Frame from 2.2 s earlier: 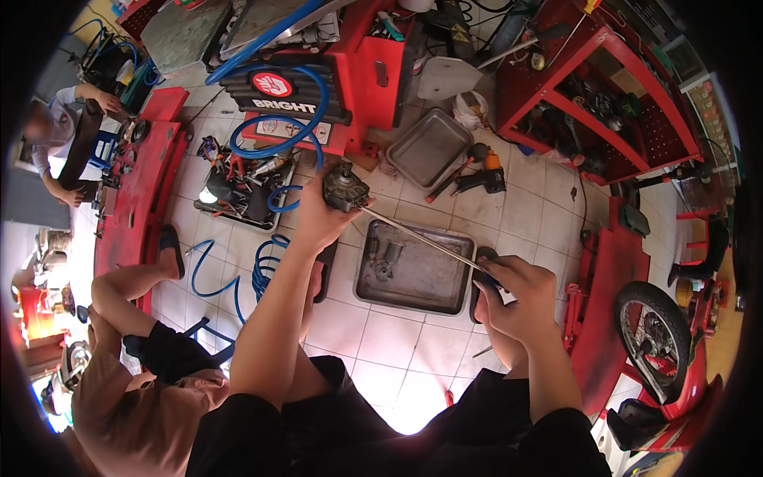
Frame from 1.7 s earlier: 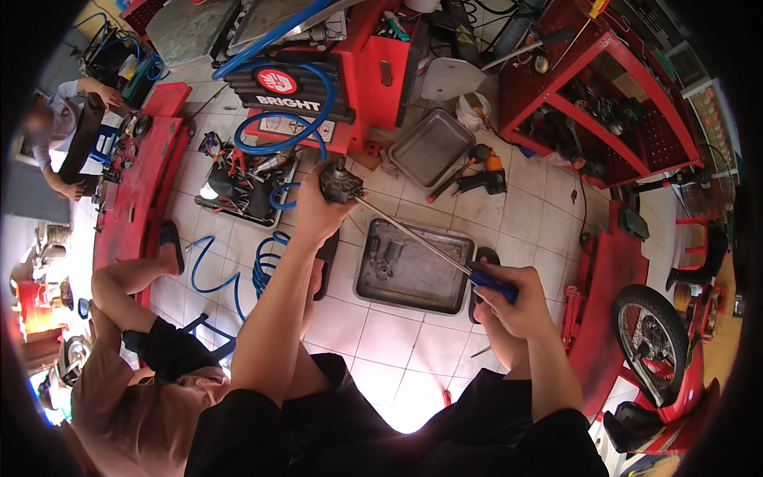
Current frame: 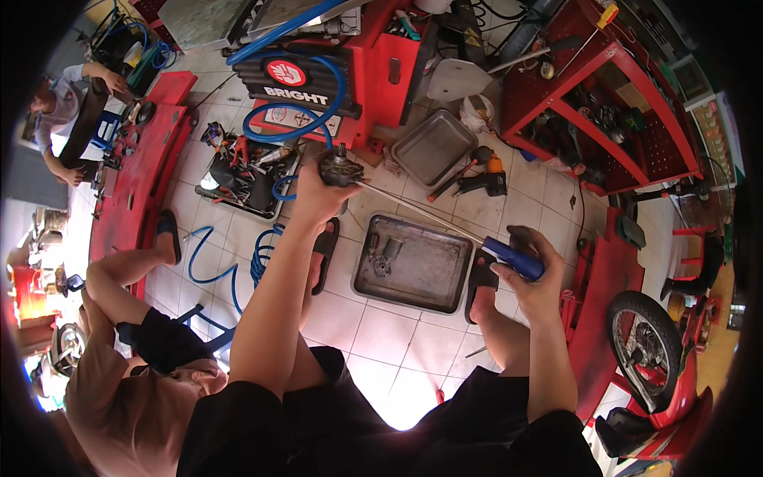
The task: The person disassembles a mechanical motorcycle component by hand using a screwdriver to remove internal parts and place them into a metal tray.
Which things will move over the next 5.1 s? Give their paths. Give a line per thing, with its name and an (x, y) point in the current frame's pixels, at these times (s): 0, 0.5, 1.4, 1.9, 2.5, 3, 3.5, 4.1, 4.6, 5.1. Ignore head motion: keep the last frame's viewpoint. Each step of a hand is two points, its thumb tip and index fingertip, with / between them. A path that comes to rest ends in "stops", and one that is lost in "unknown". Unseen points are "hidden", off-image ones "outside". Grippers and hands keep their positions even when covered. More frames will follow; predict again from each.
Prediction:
dark metal starter motor: (340, 171) (345, 166) (368, 189) (417, 216) (447, 243) (449, 245) (435, 251) (434, 249) (422, 229) (403, 210)
long blue-handled screwdriver: (453, 228) (459, 219) (484, 233) (526, 229) (476, 252) (473, 247) (427, 282) (420, 264) (518, 187) (446, 290)
left hand: (359, 185)/(343, 158) (366, 185)/(350, 153) (400, 190)/(381, 170) (441, 238)/(428, 206) (461, 268)/(466, 246) (464, 270)/(468, 245) (454, 267)/(456, 244) (450, 266)/(453, 247) (445, 237)/(437, 217) (429, 208)/(421, 195)
right hand: (497, 262)/(510, 231) (521, 240)/(518, 216) (576, 225)/(552, 212) (485, 271)/(475, 227) (459, 253)/(469, 238) (462, 250)/(469, 240) (450, 254)/(458, 237) (448, 250)/(457, 235) (484, 215)/(488, 219) (440, 299)/(446, 304)

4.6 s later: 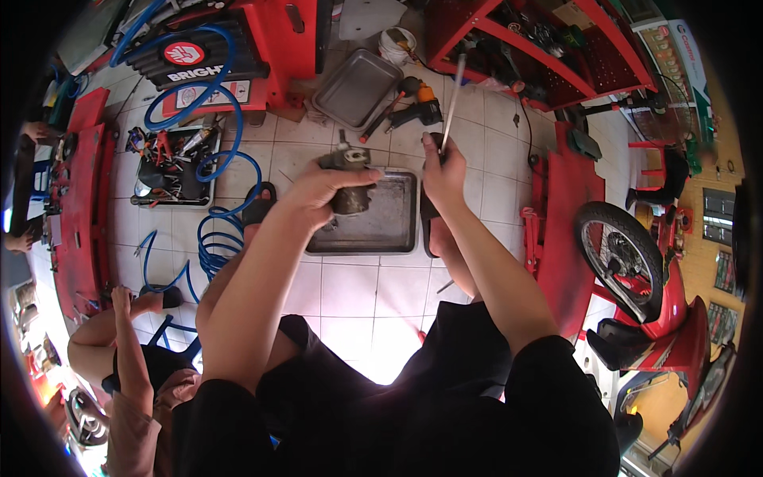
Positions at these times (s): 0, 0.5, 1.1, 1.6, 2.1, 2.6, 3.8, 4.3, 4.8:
dark metal starter motor: (349, 176) (322, 161) (324, 159) (336, 173) (282, 142) (258, 133) (249, 134) (249, 138) (247, 131)
long blue-handled screwdriver: (451, 113) (401, 233) (423, 222) (420, 125) (385, 161) (382, 163) (392, 162) (394, 159) (384, 147)
left hand: (375, 179)/(364, 161) (348, 152)/(339, 141) (350, 152)/(337, 140) (366, 178)/(353, 156) (315, 148)/(293, 122) (290, 138)/(267, 113) (279, 138)/(258, 115) (279, 143)/(255, 117) (277, 134)/(254, 112)
right hand: (419, 149)/(424, 151) (396, 244)/(405, 248) (418, 233)/(424, 230) (401, 181)/(398, 167) (443, 200)/(426, 162) (444, 207)/(427, 177) (460, 191)/(462, 156) (455, 172)/(458, 148) (461, 171)/(464, 140)

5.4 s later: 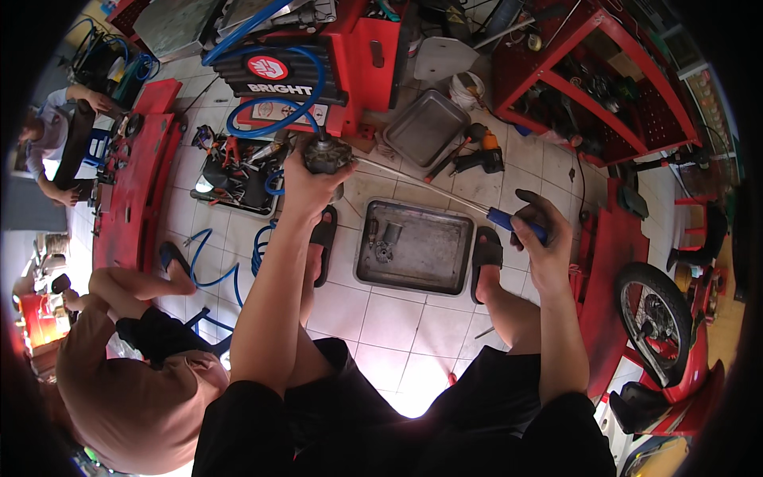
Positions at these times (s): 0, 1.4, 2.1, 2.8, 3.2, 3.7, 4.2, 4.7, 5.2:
dark metal starter motor: (325, 156) (350, 178) (429, 251) (438, 241) (435, 240) (403, 215) (399, 211) (397, 205) (405, 218)
long blue-handled screwdriver: (455, 198) (478, 176) (429, 236) (473, 225) (447, 252) (483, 176) (455, 282) (489, 196) (452, 166)
left hand: (356, 166)/(335, 142) (374, 174)/(363, 160) (450, 262)/(456, 244) (459, 258)/(458, 233) (458, 253)/(457, 228) (428, 218)/(419, 202) (425, 208)/(416, 196) (424, 206)/(414, 191) (433, 229)/(422, 204)
right hand: (516, 220)/(515, 198) (508, 246)/(493, 217) (460, 252)/(465, 230) (463, 246)/(468, 233) (463, 244)/(470, 230) (468, 214)/(477, 211) (451, 289)/(458, 290) (478, 228)/(485, 231) (445, 229)/(455, 215)

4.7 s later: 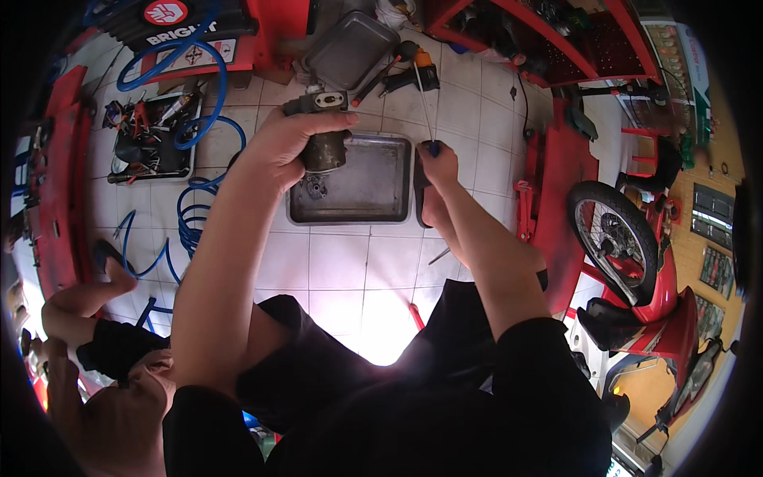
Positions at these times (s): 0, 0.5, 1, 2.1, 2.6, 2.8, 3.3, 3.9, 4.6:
dark metal starter motor: (322, 126) (333, 141) (338, 137) (367, 162) (363, 162) (346, 136) (351, 135) (352, 136) (356, 143)
long blue-handled screwdriver: (427, 113) (386, 72) (361, 82) (321, 218) (312, 204) (316, 190) (319, 210) (316, 212) (337, 234)
left hand: (355, 121)/(340, 107) (370, 148)/(352, 123) (367, 154)/(354, 121) (391, 176)/(384, 152) (387, 174)/(379, 147) (377, 157)/(361, 124) (372, 145)/(353, 109) (371, 149)/(352, 114) (382, 170)/(363, 127)
right hand: (417, 147)/(425, 151) (385, 145)/(394, 129) (386, 152)/(398, 123) (404, 174)/(394, 139) (401, 173)/(390, 139) (386, 167)/(382, 133) (374, 177)/(389, 135) (366, 177)/(393, 140) (391, 177)/(392, 144)

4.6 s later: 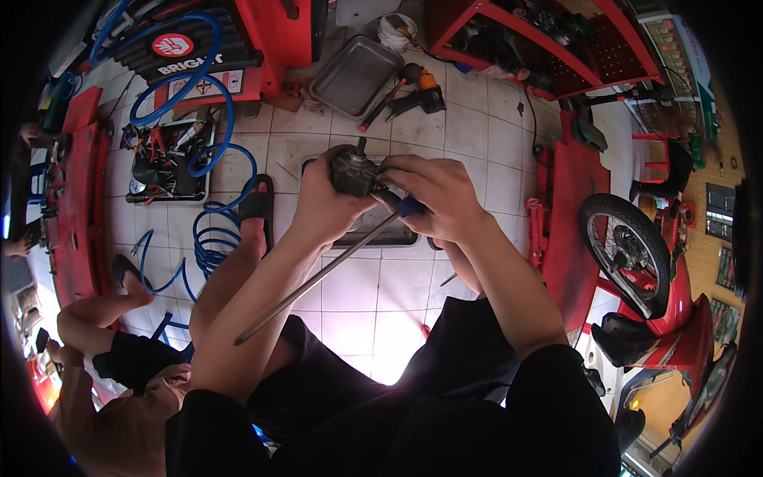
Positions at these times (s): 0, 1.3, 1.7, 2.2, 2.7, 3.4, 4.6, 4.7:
dark metal starter motor: (355, 173) (357, 172) (331, 172) (310, 157) (306, 152) (311, 151) stops
long blue-handled screwdriver: (336, 261) (340, 265) (353, 222) (430, 205) (393, 247) (408, 255) (420, 241) (420, 240)
left hand: (380, 198)/(362, 156) (376, 200)/(364, 143) (363, 176)/(348, 153) (330, 141)/(321, 137) (325, 134)/(315, 129) (331, 130)/(323, 127) stops
right hand: (388, 205)/(385, 174) (389, 210)/(395, 185) (403, 174)/(416, 151) (418, 226)/(423, 231) (404, 266)/(412, 266) (416, 276)/(420, 274) (418, 258)/(424, 261) (418, 257)/(424, 261)

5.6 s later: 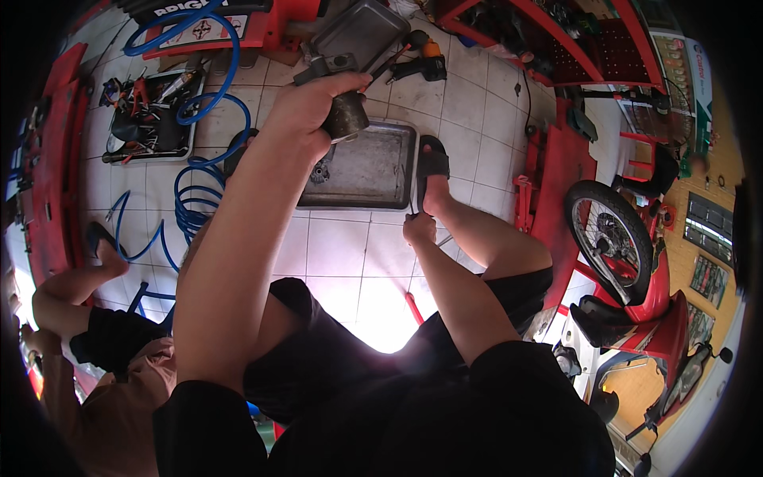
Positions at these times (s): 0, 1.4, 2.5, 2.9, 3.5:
dark metal starter motor: (339, 97) (343, 97) (346, 92) (355, 105) (385, 130)
long blue-handled screwdriver: (410, 203) (412, 213) (423, 103) (427, 52) (433, 69)
left hand: (365, 77)/(357, 75) (370, 77)/(357, 73) (383, 83)/(365, 71) (375, 129)/(363, 72) (383, 147)/(383, 72)
right hand: (405, 218)/(410, 223) (414, 228)/(415, 230) (424, 140)/(421, 135) (424, 135)/(426, 114) (383, 169)/(422, 98)

